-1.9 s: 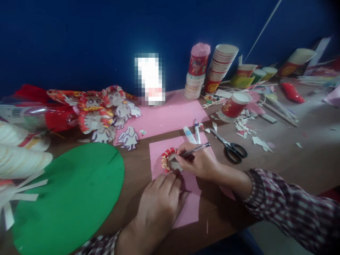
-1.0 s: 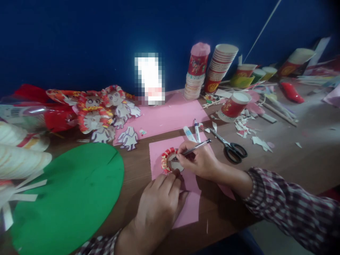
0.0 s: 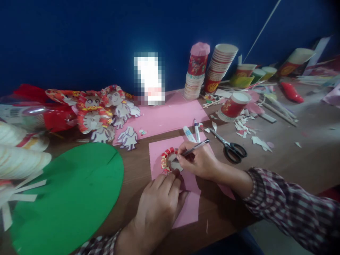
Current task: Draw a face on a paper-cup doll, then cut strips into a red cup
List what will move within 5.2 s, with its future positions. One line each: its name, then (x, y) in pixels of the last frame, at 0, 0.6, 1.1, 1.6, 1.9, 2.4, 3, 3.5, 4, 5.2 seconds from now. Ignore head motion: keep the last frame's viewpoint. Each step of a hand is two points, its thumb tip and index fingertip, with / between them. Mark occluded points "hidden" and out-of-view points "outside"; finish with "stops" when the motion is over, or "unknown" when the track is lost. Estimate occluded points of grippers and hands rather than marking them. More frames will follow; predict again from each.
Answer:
black pen: (193, 148) (210, 140) hidden hidden hidden hidden (238, 139) stops
white marker with purple tip: (197, 132) (197, 132) (197, 132) (197, 132) (202, 140) (230, 138) (208, 154) (197, 159) (195, 158) (193, 158)
left hand: (184, 191)/(181, 181) (183, 189)/(182, 177) (185, 192)/(187, 178) (171, 182)/(176, 179) (168, 174)/(169, 168) (180, 197)/(181, 187) (184, 192)/(182, 184) (183, 191)/(180, 181) stops
right hand: (179, 156)/(180, 157) (190, 140)/(187, 137) (235, 135)/(227, 131) (221, 132)/(211, 126) (203, 133)/(198, 133) (219, 135)/(215, 130) (191, 157)/(192, 155) (184, 162)/(184, 162) (184, 161)/(183, 161) (182, 162)/(181, 161)

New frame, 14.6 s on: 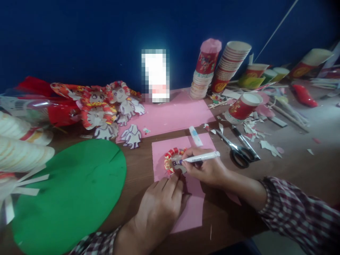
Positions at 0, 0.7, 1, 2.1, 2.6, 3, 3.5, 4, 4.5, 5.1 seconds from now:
white marker with purple tip: (198, 158) (205, 153) (205, 152) (207, 156) stops
right hand: (185, 162)/(185, 164) (188, 158)/(188, 158) (190, 160)/(187, 155) (192, 160)/(192, 161) stops

